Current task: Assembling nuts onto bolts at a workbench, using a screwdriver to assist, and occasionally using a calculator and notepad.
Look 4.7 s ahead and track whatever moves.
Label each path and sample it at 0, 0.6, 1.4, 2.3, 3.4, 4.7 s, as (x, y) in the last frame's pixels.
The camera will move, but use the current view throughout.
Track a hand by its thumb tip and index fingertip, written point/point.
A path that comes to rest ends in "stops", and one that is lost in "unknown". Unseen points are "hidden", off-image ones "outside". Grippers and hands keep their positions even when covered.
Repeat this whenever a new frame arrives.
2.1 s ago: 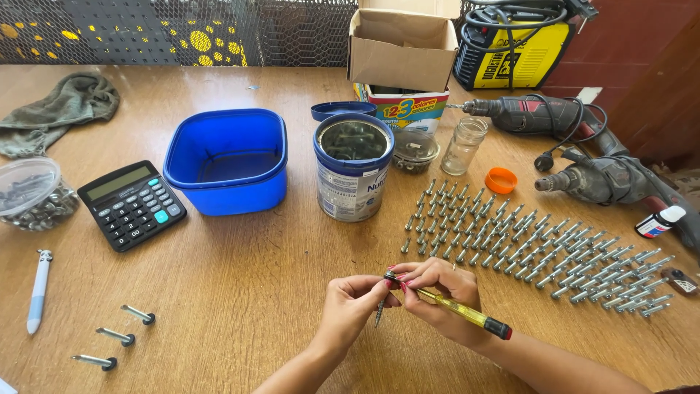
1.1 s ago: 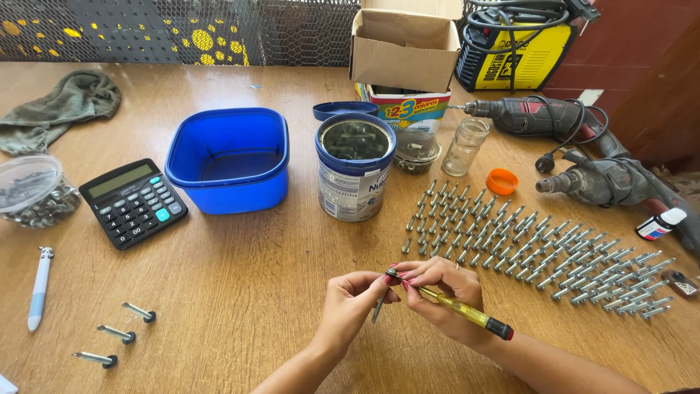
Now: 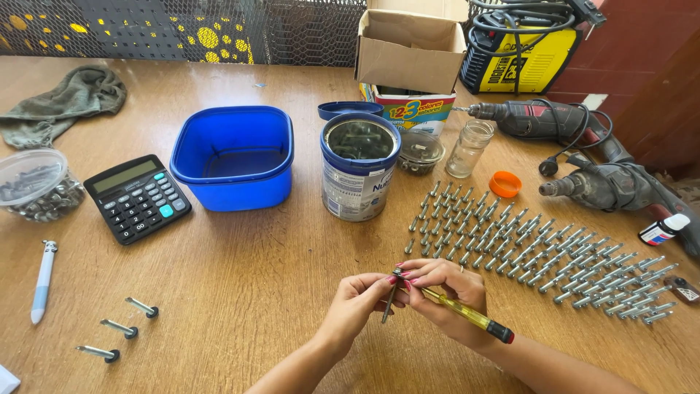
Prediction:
yellow-handled screwdriver: (465, 312) (469, 311) (470, 313) (467, 313) (465, 309) (464, 296)

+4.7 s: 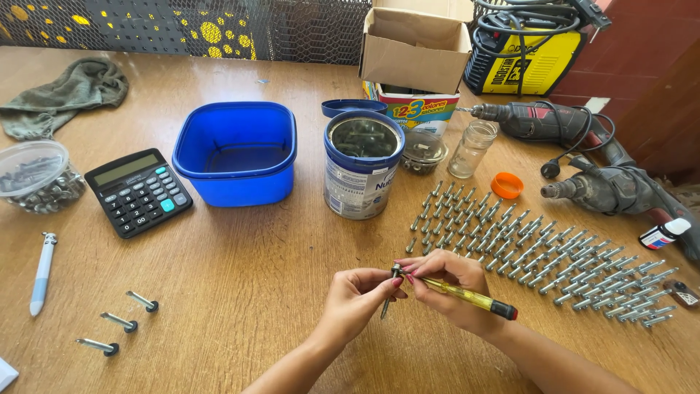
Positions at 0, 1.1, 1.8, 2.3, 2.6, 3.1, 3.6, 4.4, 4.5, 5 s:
left hand: (401, 282)/(404, 279) (403, 285)/(407, 282) (401, 282)/(414, 288) (406, 288)/(410, 289) (402, 285)/(413, 288) (407, 294)/(403, 293) (401, 285)/(414, 288) (403, 286)/(410, 286) (402, 286)/(411, 284) (411, 296)/(408, 291)

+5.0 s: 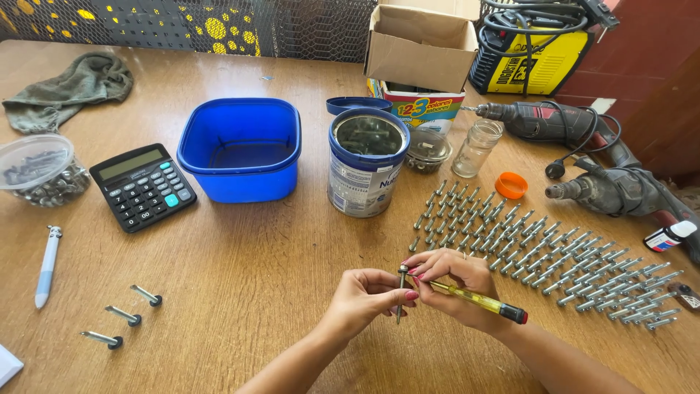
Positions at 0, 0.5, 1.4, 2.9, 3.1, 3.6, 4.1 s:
yellow-handled screwdriver: (475, 298) (480, 295) (475, 302) (480, 299) (477, 300) (478, 301) (466, 275)
left hand: (415, 295)/(412, 290) (411, 287)/(423, 288) (410, 288)/(419, 295) (410, 290)/(425, 291) (415, 294)/(420, 288) (409, 290)/(418, 286) (406, 283)/(417, 277)
right hand: (413, 284)/(424, 284) (417, 283)/(427, 282) (413, 288)/(421, 287) (418, 285)/(429, 285) (414, 286)/(426, 286) (417, 287)/(427, 286) (418, 270)/(420, 265)

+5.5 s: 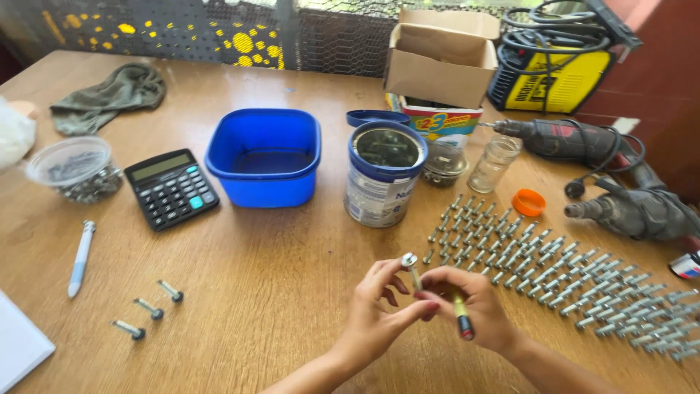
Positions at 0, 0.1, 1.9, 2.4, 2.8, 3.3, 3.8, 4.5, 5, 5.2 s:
yellow-handled screwdriver: (460, 313) (473, 295) (265, 290) (461, 334) (440, 336) (487, 298) (491, 289) (491, 308) stops
silver bolt with washer: (415, 276) (425, 252) hidden hidden hidden hidden hidden hidden hidden hidden
silver bolt with black washer: (171, 291) (171, 291) (219, 275) (420, 271) (405, 279) (397, 286) (401, 299) (404, 304) stops
right hand: (420, 301)/(418, 285) (428, 279)/(425, 266) (248, 269)/(241, 268) (432, 296)/(443, 293) (412, 313)/(418, 307) (452, 276)/(438, 262) (441, 291)/(438, 277) (437, 298)/(433, 287) stops

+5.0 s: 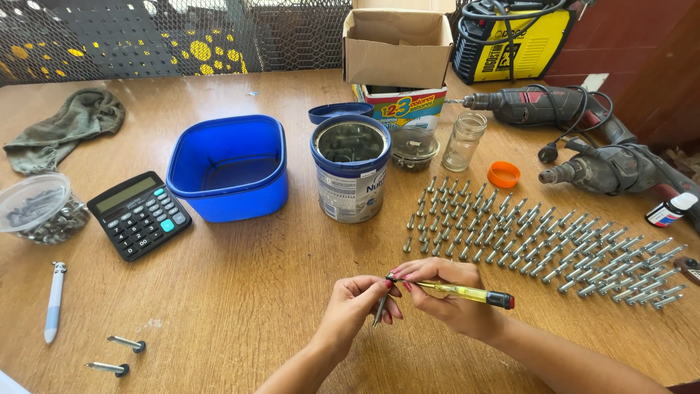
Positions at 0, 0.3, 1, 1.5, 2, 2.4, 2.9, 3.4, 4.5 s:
yellow-handled screwdriver: (462, 291) (459, 293) (461, 298) stops

